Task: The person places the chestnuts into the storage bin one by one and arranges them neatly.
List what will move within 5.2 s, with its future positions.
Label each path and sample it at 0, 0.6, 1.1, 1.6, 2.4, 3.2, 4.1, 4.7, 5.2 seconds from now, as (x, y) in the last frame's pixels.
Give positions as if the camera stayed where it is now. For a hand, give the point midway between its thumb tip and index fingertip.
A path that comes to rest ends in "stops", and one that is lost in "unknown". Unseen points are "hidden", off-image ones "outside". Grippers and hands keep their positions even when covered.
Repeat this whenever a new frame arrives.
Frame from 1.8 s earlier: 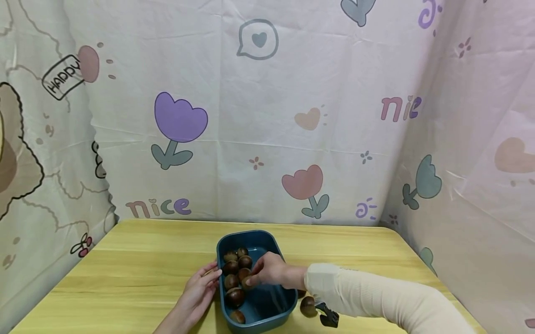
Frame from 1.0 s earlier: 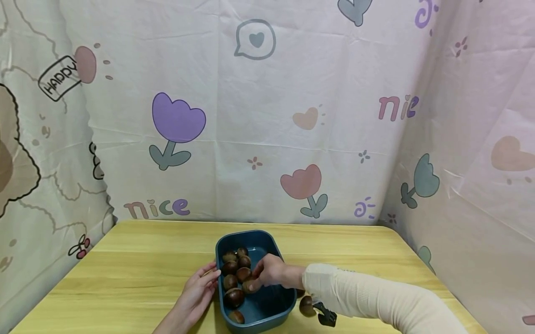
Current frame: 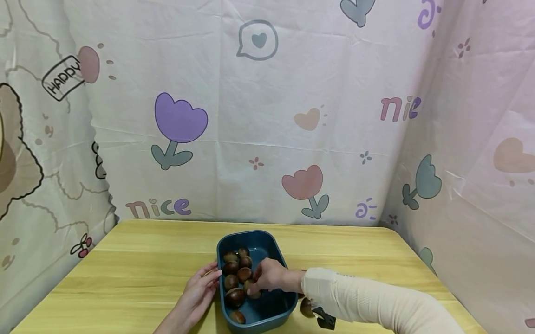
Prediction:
brown chestnut: hidden (327, 305) (327, 305) (327, 305) (328, 304) (320, 281) (286, 279) (264, 295) (256, 304)
right hand: (246, 289) (252, 260) (285, 265) (311, 297) (323, 310) (313, 288) (277, 286) (256, 301) (249, 310)

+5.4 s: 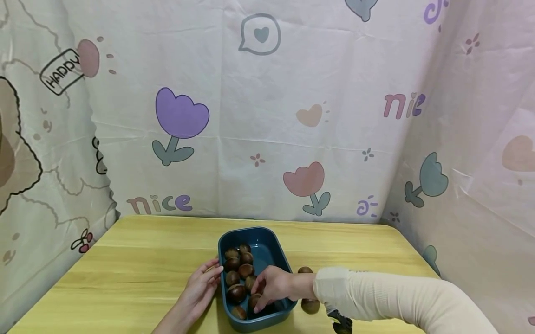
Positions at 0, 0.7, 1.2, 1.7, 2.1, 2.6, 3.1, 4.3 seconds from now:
brown chestnut: (305, 271) (305, 271) (305, 271) (305, 271) (305, 273) (305, 272) (306, 272) (271, 229)
right hand: (249, 307) (250, 307) (258, 261) (295, 266) (300, 274) (301, 278) (301, 278) (262, 236)

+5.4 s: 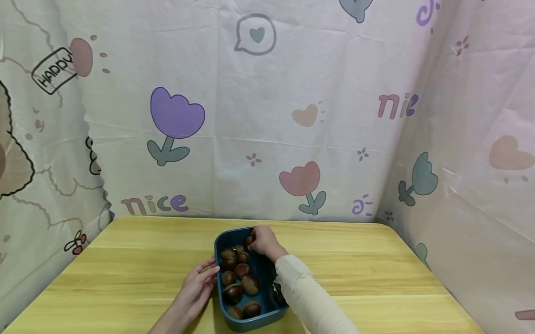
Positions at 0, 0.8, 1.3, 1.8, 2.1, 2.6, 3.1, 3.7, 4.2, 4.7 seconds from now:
brown chestnut: (298, 284) (298, 284) (298, 284) (298, 284) (298, 284) (298, 284) (298, 282) (298, 283) (298, 275) (294, 238)
right hand: (244, 248) (245, 251) (243, 237) (258, 230) (267, 242) (286, 271) (290, 287) (289, 288) (293, 281) (287, 241)

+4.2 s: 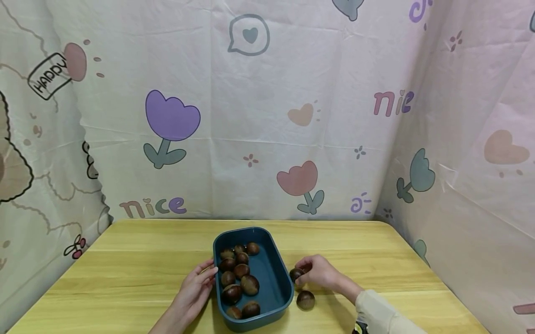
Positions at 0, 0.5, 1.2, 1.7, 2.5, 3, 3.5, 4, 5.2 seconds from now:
brown chestnut: (296, 275) (291, 237) (254, 227) (246, 236) (248, 241) (251, 248) (254, 253) (254, 255) (256, 260)
right hand: (291, 280) (284, 241) (246, 233) (239, 242) (241, 248) (246, 257) (245, 260) (245, 258) (275, 251)

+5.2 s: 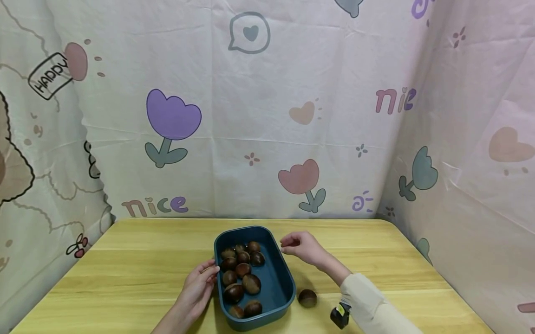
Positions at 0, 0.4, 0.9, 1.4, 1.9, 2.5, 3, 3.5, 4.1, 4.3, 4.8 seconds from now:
brown chestnut: (308, 298) (308, 298) (307, 298) (307, 298) (304, 295) (298, 267) (279, 253) (261, 256) (256, 266) (256, 266) (263, 272)
right hand: (276, 249) (294, 279) (303, 304) (303, 304) (299, 302) (293, 275) (274, 261) (257, 260) (250, 269) (250, 269) (252, 265)

